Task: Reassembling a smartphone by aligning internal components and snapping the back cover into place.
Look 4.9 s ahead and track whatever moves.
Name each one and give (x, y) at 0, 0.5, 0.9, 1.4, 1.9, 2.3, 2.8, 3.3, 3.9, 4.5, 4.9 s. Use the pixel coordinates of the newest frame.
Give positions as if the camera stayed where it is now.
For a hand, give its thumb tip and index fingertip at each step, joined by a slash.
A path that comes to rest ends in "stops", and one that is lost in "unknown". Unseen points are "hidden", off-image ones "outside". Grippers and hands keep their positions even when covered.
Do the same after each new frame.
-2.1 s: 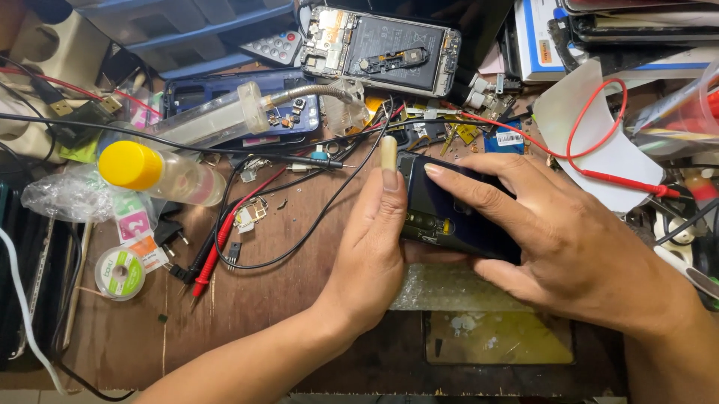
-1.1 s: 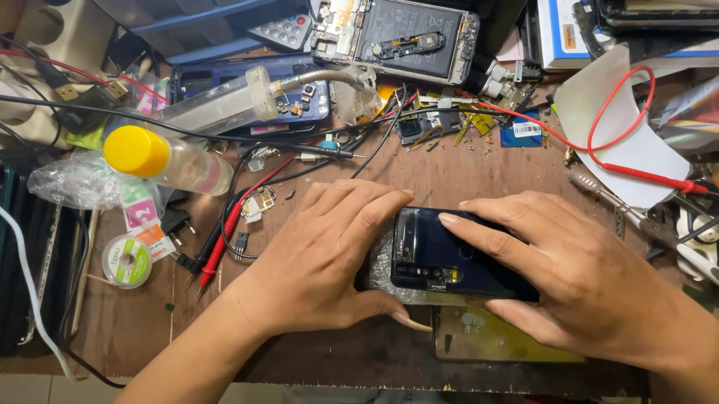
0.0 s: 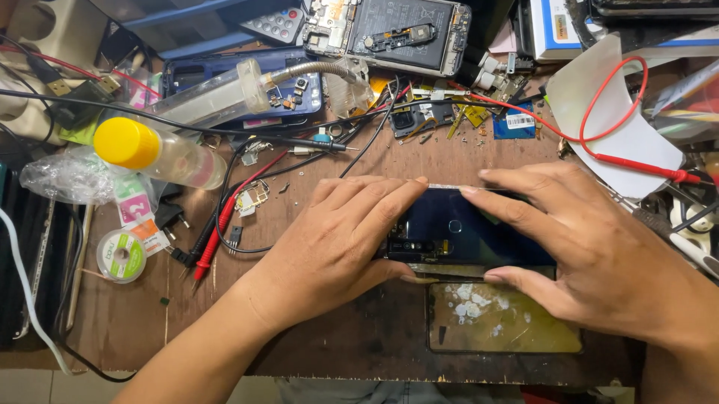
blue phone back cover: (481, 227) (486, 227) (489, 226) (487, 223) (485, 225) (482, 231) (475, 235) (474, 233) (473, 227) (465, 205) (475, 201)
smartphone body: (476, 240) (482, 246) (482, 257) (480, 255) (478, 257) (479, 243) (473, 245) (472, 245) (468, 256) (465, 250) (460, 246)
left hand: (413, 270)/(420, 186) (417, 278)/(416, 189) (427, 287)/(420, 231) (428, 294)/(441, 258) (431, 293)/(443, 240) (424, 284)/(437, 247) (424, 288)/(430, 252) (427, 290)/(430, 249) (429, 284)/(429, 251) (421, 281)/(439, 246) (419, 277)/(440, 243)
right hand: (487, 280)/(471, 195) (505, 274)/(489, 211) (505, 268)/(486, 215) (507, 260)/(484, 210) (497, 269)/(480, 213) (490, 279)/(480, 217) (486, 281)/(472, 222) (486, 280)/(471, 220) (487, 268)/(473, 210) (492, 245)/(486, 229) (476, 310)/(467, 291)

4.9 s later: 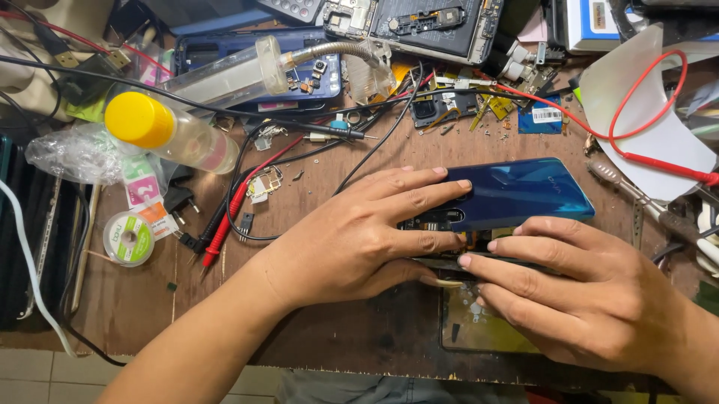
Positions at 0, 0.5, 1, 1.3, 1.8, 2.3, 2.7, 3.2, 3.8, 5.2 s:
right hand: (498, 308)/(488, 289) (491, 303)/(477, 282) (482, 295)/(476, 276) (478, 293)/(478, 279) (478, 297)/(479, 279) (471, 294)/(471, 275) (466, 294)/(471, 276) (477, 304)/(485, 281) (464, 303)/(469, 278) (489, 287)/(502, 250)

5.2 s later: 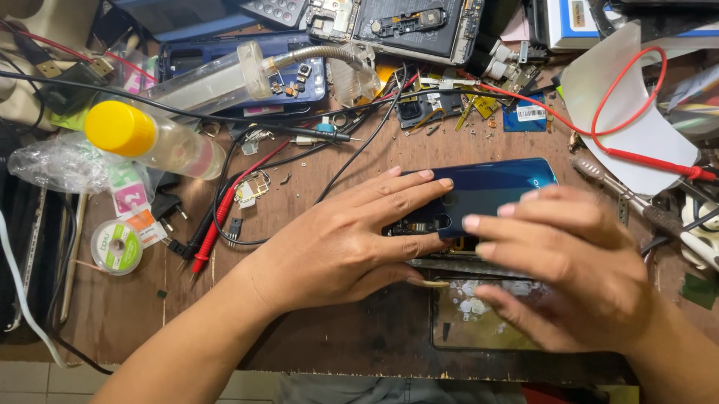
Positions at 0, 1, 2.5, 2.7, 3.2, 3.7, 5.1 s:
blue phone back cover: (481, 198) (476, 198) (487, 218) (488, 218) (488, 218) (487, 219) (478, 225)
smartphone body: (470, 247) (476, 245) (478, 249) (478, 249) (479, 249) (479, 248) (478, 232)
left hand: (423, 280)/(441, 239) (421, 277)/(447, 235) (435, 269)/(434, 256) (436, 259)/(428, 265) (432, 250)/(437, 263) (432, 247)/(435, 259) (426, 268)/(425, 226)
right hand: (475, 286)/(485, 248) (465, 274)/(465, 217) (487, 250)/(482, 187) (488, 251)/(487, 188) (492, 253)/(488, 189) (488, 254)/(485, 188) (482, 272)/(475, 205)

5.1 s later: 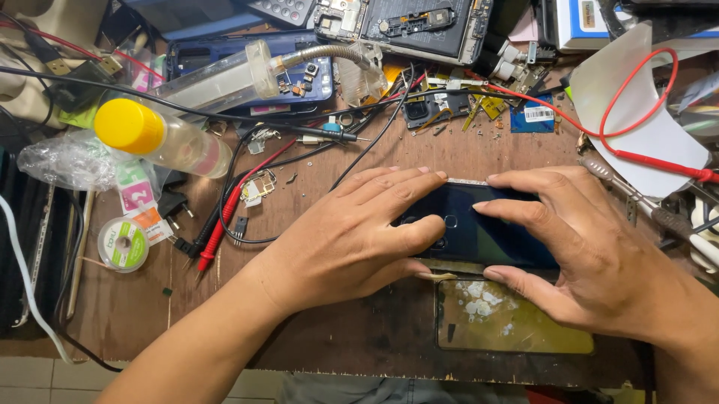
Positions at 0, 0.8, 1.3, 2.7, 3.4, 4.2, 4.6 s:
blue phone back cover: (485, 226) (500, 189) (500, 193) (507, 212) (503, 206) (520, 228) (513, 255)
smartphone body: (485, 232) (500, 194) (500, 207) (507, 223) (503, 219) (520, 232) (513, 260)
left hand: (432, 268)/(432, 226) (423, 190)/(433, 177) (425, 207)/(446, 183) (427, 218)/(433, 202) (427, 214)/(434, 199) (431, 231)/(437, 215) (423, 238)/(438, 242)
right hand: (488, 273)/(482, 205) (536, 211)/(525, 181) (531, 215)/(526, 187) (529, 229)/(531, 201) (550, 205)/(520, 210) (548, 255)/(542, 184) (539, 304)/(495, 212)

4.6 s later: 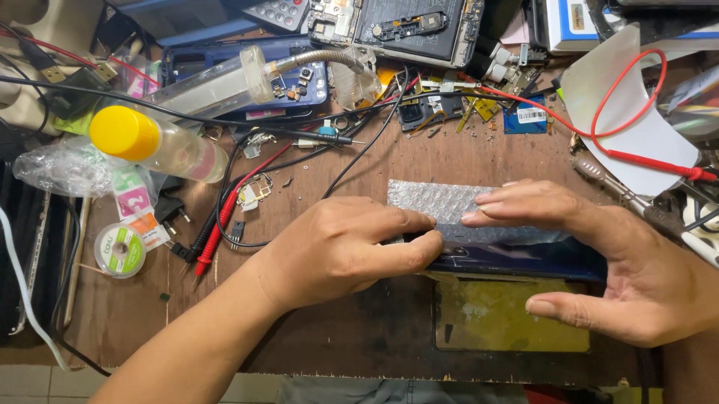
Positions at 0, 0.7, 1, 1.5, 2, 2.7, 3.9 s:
blue phone back cover: (508, 256) (505, 214) (502, 212) (501, 211) (501, 212) (509, 214) (516, 220)
smartphone body: (508, 260) (505, 225) (502, 224) (501, 223) (501, 223) (509, 224) (516, 224)
left hand: (418, 241)/(433, 244) (426, 226)/(432, 205) stops
right hand: (535, 304)/(490, 214) (529, 231)/(534, 201) (532, 219)/(521, 214) (537, 217)/(519, 213) (541, 221)/(515, 212) (531, 227)/(536, 202) (554, 246)/(532, 173)

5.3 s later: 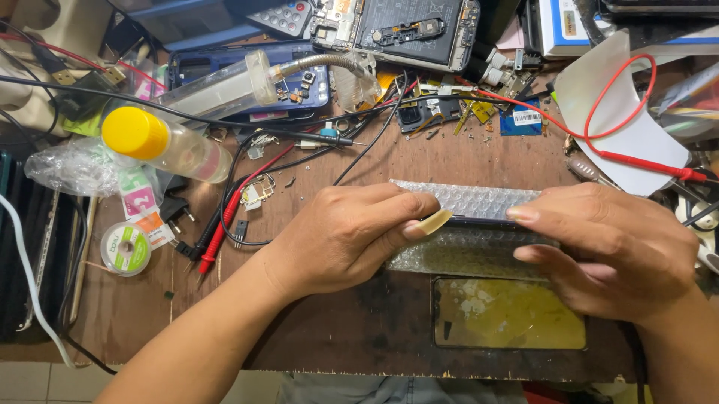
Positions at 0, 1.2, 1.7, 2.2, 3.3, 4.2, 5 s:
blue phone back cover: (503, 222) (510, 246) (505, 254) (509, 240) (508, 230) (507, 234) (510, 237)
smartphone body: (503, 226) (510, 252) (505, 259) (509, 244) (508, 233) (507, 237) (510, 240)
left hand: (416, 225)/(431, 214) (420, 248)/(431, 238) (417, 274)/(430, 245) (421, 235)/(431, 222) (424, 223)/(429, 219) stops
right hand: (526, 242)/(526, 214) (549, 262)/(493, 216) (532, 292)/(482, 228) (537, 264)/(476, 201) (542, 250)/(485, 180) (547, 261)/(474, 191) (552, 280)/(463, 220)

